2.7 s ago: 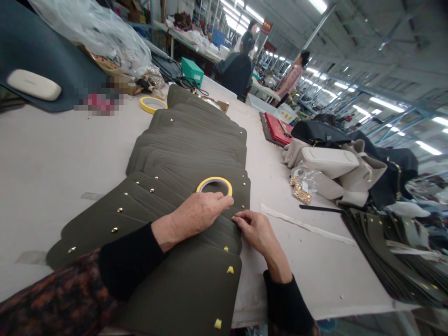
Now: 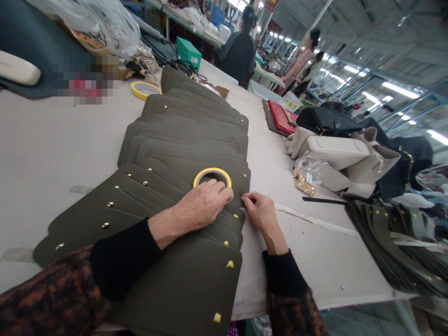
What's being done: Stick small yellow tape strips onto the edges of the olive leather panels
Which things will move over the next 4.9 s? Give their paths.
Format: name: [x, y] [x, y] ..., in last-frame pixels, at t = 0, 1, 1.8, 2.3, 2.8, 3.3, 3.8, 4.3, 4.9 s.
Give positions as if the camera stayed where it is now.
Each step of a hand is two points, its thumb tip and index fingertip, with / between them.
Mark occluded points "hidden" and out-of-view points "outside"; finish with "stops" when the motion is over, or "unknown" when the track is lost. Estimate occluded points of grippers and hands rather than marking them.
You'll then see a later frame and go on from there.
left hand: [226, 200]/[226, 202] [226, 203]/[234, 192] [223, 202]/[223, 203] [222, 202]/[223, 204] [225, 201]/[224, 202] [230, 201]/[227, 204] [229, 204]/[242, 184] [227, 205]/[232, 205] [223, 204]/[222, 205]
right hand: [244, 197]/[240, 198] [236, 204]/[229, 205] [249, 187]/[247, 190] [244, 186]/[245, 182] [244, 188]/[240, 189] [249, 192]/[250, 188] [243, 207]/[238, 200] [240, 209]/[234, 211] [246, 194]/[245, 196]

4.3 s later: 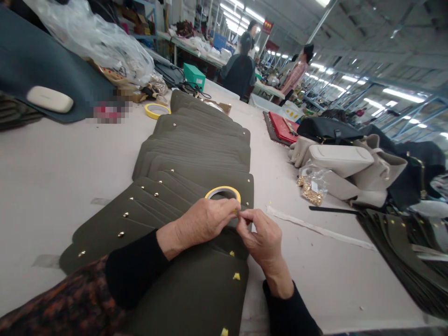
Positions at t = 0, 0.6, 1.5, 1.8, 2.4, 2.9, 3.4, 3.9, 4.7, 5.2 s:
yellow tape roll: [223, 197] [218, 194] [216, 190] [216, 187] [222, 185] [225, 190] [223, 186] [220, 189] [218, 191] [219, 186]
left hand: [234, 215]/[239, 215] [229, 214]/[229, 215] [228, 209]/[228, 210] [227, 205]/[228, 206] [233, 202]/[238, 202] [234, 208]/[244, 196] [238, 202]/[235, 207] [231, 209]/[230, 211] [227, 208]/[228, 211] [234, 204]/[232, 207]
right hand: [246, 218]/[240, 221] [252, 203]/[251, 206] [252, 207]/[246, 206] [249, 203]/[244, 203] [254, 212]/[245, 211] [245, 208]/[238, 209] [245, 203]/[242, 205] [251, 200]/[251, 204] [251, 204]/[247, 204] [247, 209]/[246, 215]

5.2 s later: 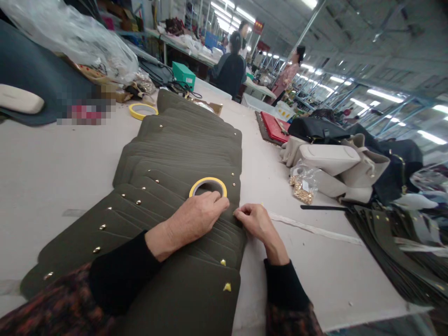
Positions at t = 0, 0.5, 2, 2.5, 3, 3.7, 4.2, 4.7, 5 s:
left hand: [223, 208]/[221, 211] [224, 210]/[234, 192] [217, 205]/[220, 206] [218, 205]/[221, 206] [219, 206]/[222, 207] [221, 206]/[230, 188] [222, 203]/[220, 207] stops
right hand: [237, 211]/[236, 218] [234, 210]/[228, 204] [234, 208]/[231, 210] [237, 212]/[232, 212] [234, 211]/[230, 214] [232, 206]/[225, 202] [231, 206]/[227, 205] [236, 196]/[235, 198] [233, 195]/[231, 196]

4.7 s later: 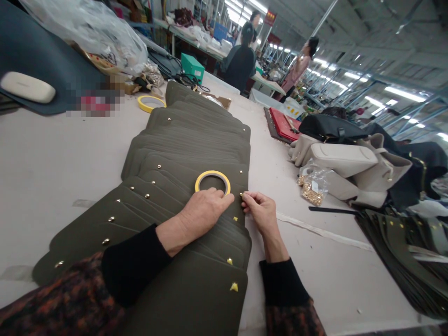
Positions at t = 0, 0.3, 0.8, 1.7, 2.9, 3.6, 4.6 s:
left hand: [223, 204]/[225, 204] [223, 204]/[224, 205] [222, 203]/[222, 204] [230, 207]/[240, 187] [223, 203]/[225, 205] stops
right hand: [244, 195]/[242, 197] [240, 193]/[238, 195] [243, 198]/[237, 196] [242, 208]/[236, 202] [243, 197]/[241, 199] [246, 200]/[241, 199] [243, 216]/[240, 221]

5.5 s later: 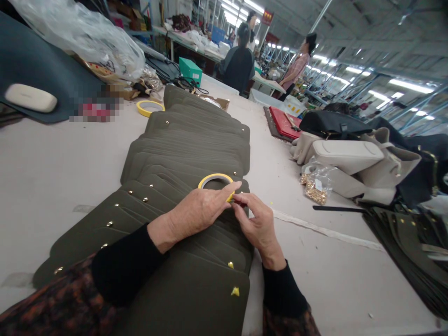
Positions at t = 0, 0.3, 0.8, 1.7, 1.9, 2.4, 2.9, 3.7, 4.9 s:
yellow tape roll: [216, 187] [216, 186] [216, 187] [210, 186] [208, 186] [207, 186] [215, 189] stops
left hand: [229, 204]/[238, 184] [227, 206]/[234, 194] [230, 203]/[229, 207] [221, 205]/[223, 206] [220, 203]/[221, 205] [223, 202]/[223, 204] [229, 206]/[240, 187] [229, 199]/[228, 204] [227, 207]/[231, 208]
right hand: [238, 206]/[232, 199] [238, 206]/[230, 208] [241, 197]/[240, 200] [244, 194]/[249, 188] [244, 198]/[240, 198] [241, 203]/[238, 208] [237, 207]/[231, 202] [237, 201]/[235, 204] [241, 208]/[242, 210]

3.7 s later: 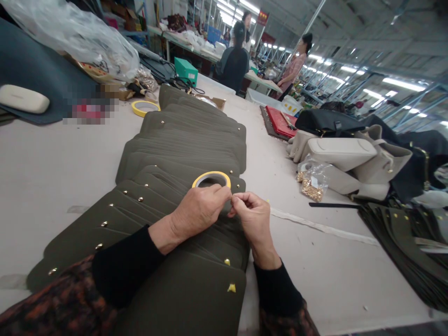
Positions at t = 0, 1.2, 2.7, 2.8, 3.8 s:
yellow tape roll: [211, 183] [214, 185] [213, 194] [213, 194] [214, 190]
left hand: [225, 197]/[225, 201] [224, 205]/[228, 206] [223, 217]/[224, 219] [223, 218]/[225, 218] [228, 208]/[240, 195]
right hand: [233, 198]/[232, 201] [238, 205]/[239, 208] [240, 209]/[240, 198] [244, 209]/[241, 208] [241, 207]/[236, 209]

